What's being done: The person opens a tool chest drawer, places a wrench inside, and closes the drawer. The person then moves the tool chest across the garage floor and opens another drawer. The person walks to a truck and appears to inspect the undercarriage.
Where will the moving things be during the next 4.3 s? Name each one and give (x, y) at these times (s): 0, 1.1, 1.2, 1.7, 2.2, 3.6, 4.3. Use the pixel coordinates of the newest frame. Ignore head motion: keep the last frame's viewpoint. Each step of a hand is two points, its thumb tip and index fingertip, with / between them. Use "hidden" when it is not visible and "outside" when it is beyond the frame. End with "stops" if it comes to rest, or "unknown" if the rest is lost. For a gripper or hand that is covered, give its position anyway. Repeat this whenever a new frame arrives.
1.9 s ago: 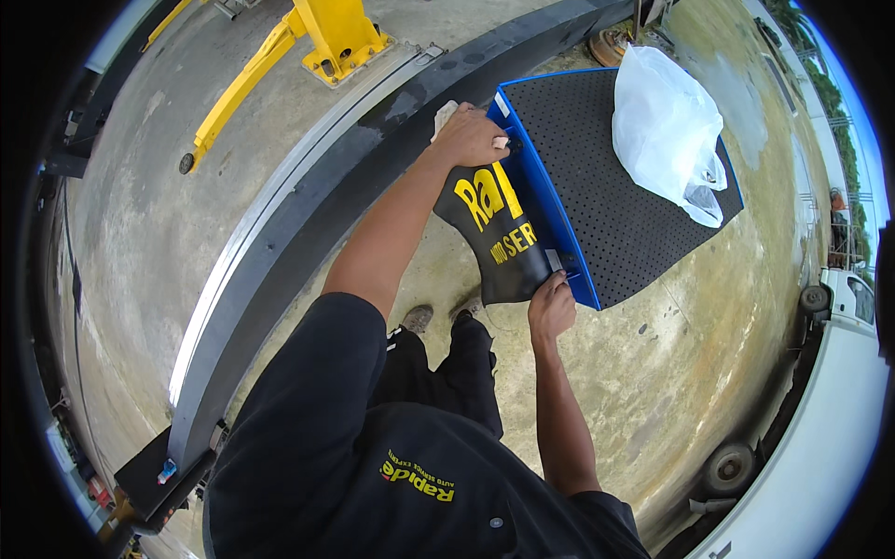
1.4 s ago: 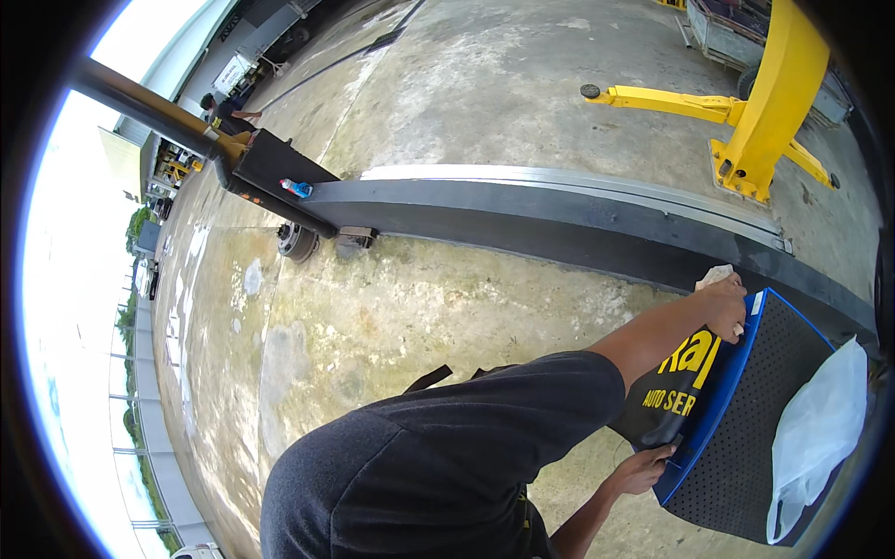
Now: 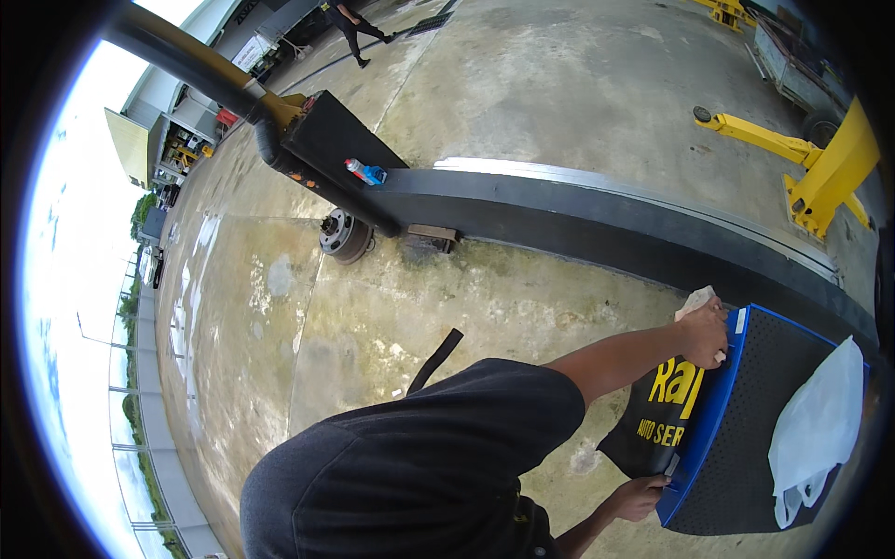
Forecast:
blue rolling tool chest: (755, 426) (706, 441) (698, 438) (720, 411) (727, 428) (797, 426) (795, 433)
crumpled beige rag: (698, 303) (658, 306) (661, 305) (705, 303) (717, 327) (796, 338) (797, 339)
left hand: (714, 362)/(716, 352) (671, 375)/(676, 360) (675, 373)/(679, 358) (709, 372)/(719, 357) (717, 395)/(733, 379) (794, 393)/(798, 380) (796, 393)/(797, 383)
right hand: (661, 474)/(657, 483) (624, 492)/(611, 492) (628, 489)/(616, 489) (669, 486)/(659, 490) (683, 505)/(671, 509) (759, 487)/(748, 491) (758, 486)/(745, 490)

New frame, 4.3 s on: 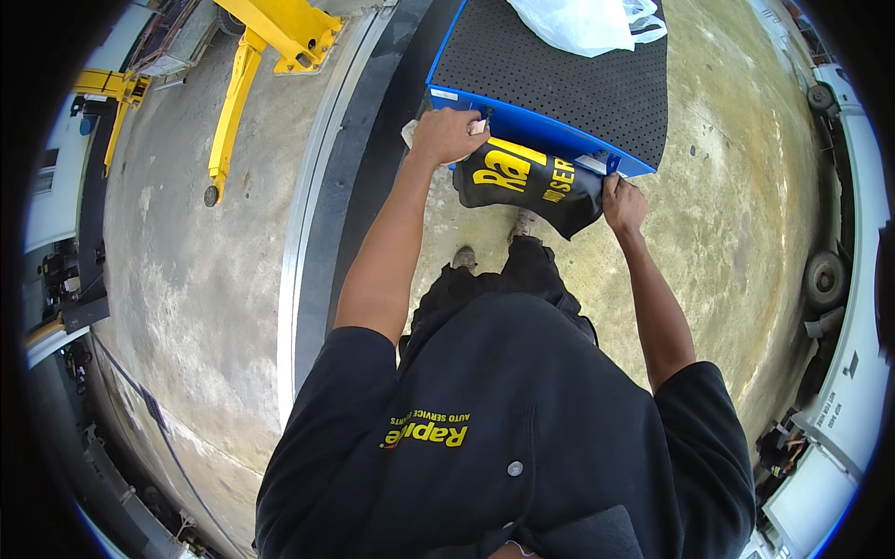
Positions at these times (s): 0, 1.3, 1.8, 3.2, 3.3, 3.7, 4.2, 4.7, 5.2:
blue rolling tool chest: (552, 77) (553, 58) (547, 57) (556, 51) stops
crumpled beige rag: (411, 133) (413, 125) (439, 192) (623, 108) (626, 108) (624, 111) (616, 119) (623, 116) (627, 113)
tool drawer with pliers and hex keys: hidden hidden hidden (647, 83) (647, 83) (618, 82) (620, 77) (657, 91) (662, 99)
left hand: (487, 131)/(475, 120) (475, 120)/(465, 113) (439, 168)/(448, 143) (640, 119)/(642, 86) (639, 117)/(641, 83) (633, 126)/(631, 92) (628, 135)/(619, 102) (632, 129)/(623, 94) (634, 125)/(625, 91)
right hand: (610, 173)/(611, 185) (605, 168)/(604, 185) (594, 176)/(597, 177) (672, 169)/(664, 171) (653, 148)/(644, 153) (598, 93)/(582, 104) (593, 91)/(583, 102) (650, 111)/(642, 124) (673, 126)/(660, 138)

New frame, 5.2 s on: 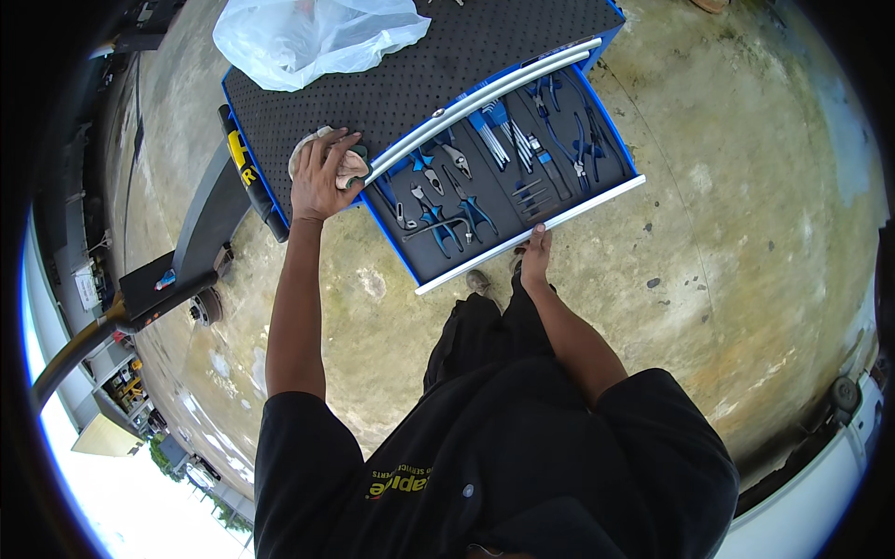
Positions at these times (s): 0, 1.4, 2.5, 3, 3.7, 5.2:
small green packet with white tape roll: hidden (708, 85) (806, 56) hidden hidden hidden
left hand: (356, 176)/(357, 135) (715, 84)/(702, 73) (809, 57)/(800, 51) unknown
right hand: (541, 222)/(529, 222) (749, 266)/(743, 267) (853, 146)/(850, 147) (854, 141)/(852, 141) unknown

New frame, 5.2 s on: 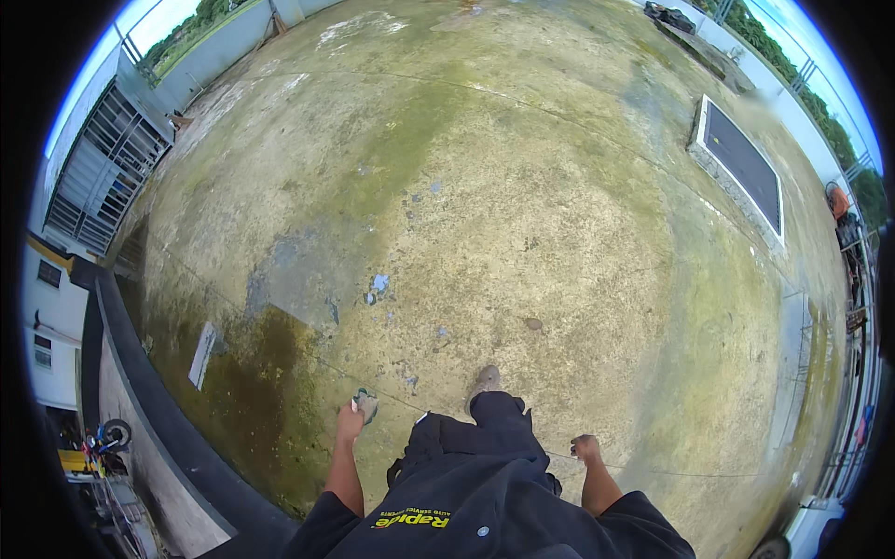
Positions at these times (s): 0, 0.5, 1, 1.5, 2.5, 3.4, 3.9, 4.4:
small green packet with white tape roll: (365, 405) (466, 191) (529, 78) hidden hidden (602, 4) outside outside
left hand: (360, 412)/(361, 401) (455, 309)/(448, 317) (529, 77)/(526, 84) (559, 103)/(556, 111) (588, 34)/(588, 38) (602, 3)/(600, 4) (612, 11)/(611, 14) outside
right hand: (571, 441)/(570, 444) (605, 260)/(605, 266) (641, 229)/(640, 235) (646, 96)/(644, 100) (644, 52)/(644, 55) (650, 42)/(649, 44) (646, 21)/(647, 23) (652, 26)/(652, 28)

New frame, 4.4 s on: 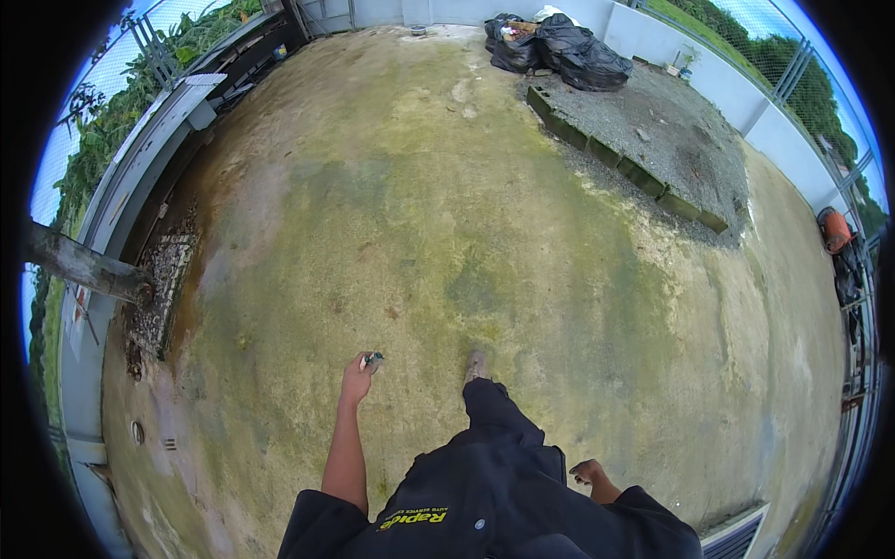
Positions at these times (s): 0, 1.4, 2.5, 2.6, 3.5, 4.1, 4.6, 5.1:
small green packet with white tape roll: (372, 362) (438, 98) hidden hidden (442, 24) (472, 24) (484, 45) (502, 76)
dark sandpaper sheet: hidden hidden hidden hidden (517, 19) (465, 12) (367, 60) (396, 89)
left hand: (370, 368)/(373, 357) (439, 94)/(437, 100) (435, 32)/(437, 35) (437, 31)/(438, 33) (446, 24)/(444, 27) (479, 25)/(477, 28) (479, 48)/(480, 52) (502, 77)/(505, 81)
right hand: (570, 472)/(571, 474) (544, 101)/(543, 103) (516, 51)/(516, 54) (514, 50)/(515, 54) (519, 19)/(521, 21) (462, 10)/(464, 12) (358, 56)/(352, 59) (391, 90)/(391, 95)

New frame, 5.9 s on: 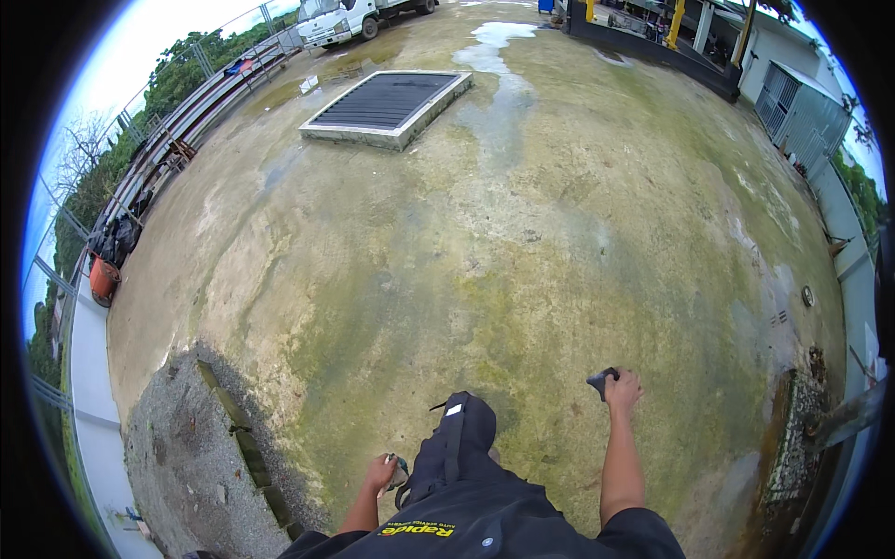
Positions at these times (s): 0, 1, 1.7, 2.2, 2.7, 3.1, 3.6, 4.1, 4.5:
small green packet with white tape roll: (397, 468) (490, 165) (530, 56) (552, 29) (539, 21) (541, 15) (525, 8) (502, 8) (492, 6)
dark sandpaper sheet: (601, 382) (626, 233) (545, 51) (560, 27) (541, 19) (546, 15) (528, 6) (552, 36) (543, 32)
left hand: (396, 456)/(391, 456) (491, 156)/(485, 163) (535, 54)/(533, 54) (553, 26)/(551, 29) (540, 19)/(538, 21) (542, 14)/(541, 15) (525, 7)/(525, 8) (500, 6)/(500, 8) (492, 4)/(491, 6)
right hand: (613, 378)/(618, 372) (631, 225)/(634, 230) (547, 51)/(545, 49) (561, 23)/(562, 24) (541, 17)/(542, 19) (547, 15)/(548, 15) (528, 4)/(527, 4) (551, 34)/(554, 35) (542, 32)/(544, 33)

